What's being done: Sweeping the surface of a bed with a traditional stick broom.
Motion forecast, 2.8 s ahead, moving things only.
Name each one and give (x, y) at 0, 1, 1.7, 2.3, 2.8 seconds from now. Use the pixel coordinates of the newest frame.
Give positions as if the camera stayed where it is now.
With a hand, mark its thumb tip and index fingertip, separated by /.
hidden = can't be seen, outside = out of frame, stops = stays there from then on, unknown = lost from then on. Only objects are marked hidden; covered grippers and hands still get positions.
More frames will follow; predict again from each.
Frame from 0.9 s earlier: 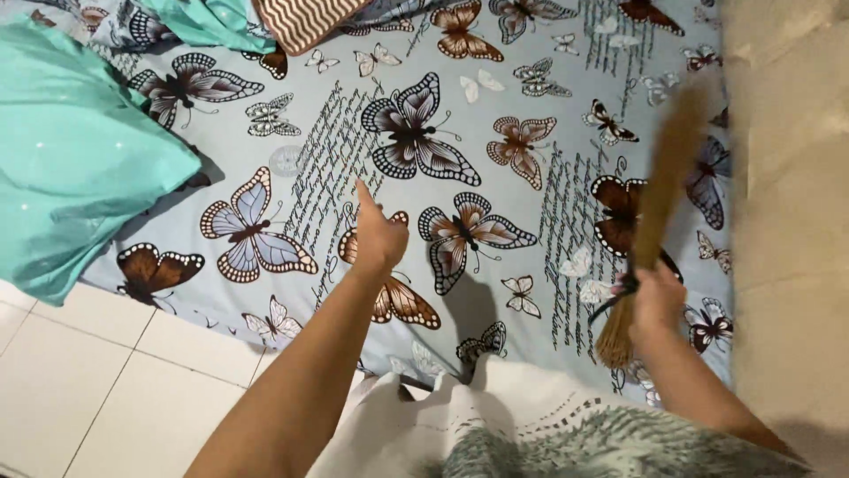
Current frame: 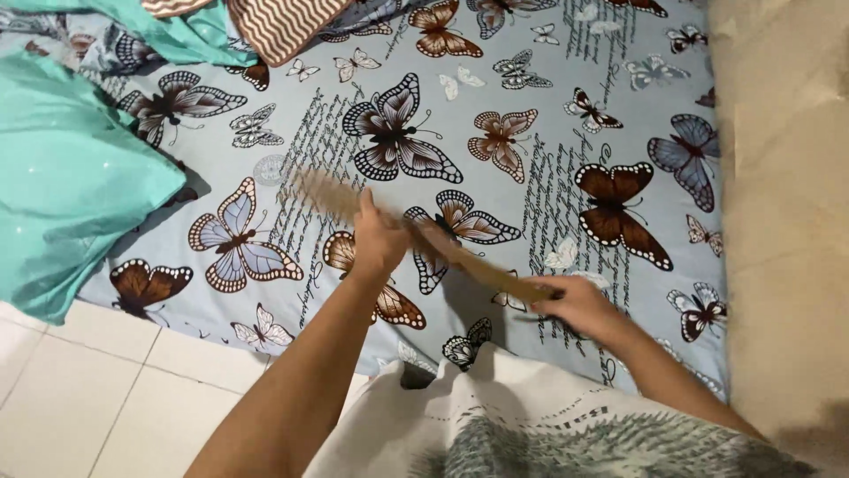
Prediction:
brown stick broom: (444, 250) (252, 262) (638, 238) (369, 383) (487, 226)
left hand: (391, 235)/(365, 189) (306, 221)/(292, 195) (363, 266)/(335, 239) (376, 252)/(319, 202) (360, 202)/(310, 177)
right hand: (533, 313)/(521, 281) (361, 315)/(335, 288) (576, 318)/(600, 302) (493, 376)/(469, 351) (505, 356)/(521, 330)

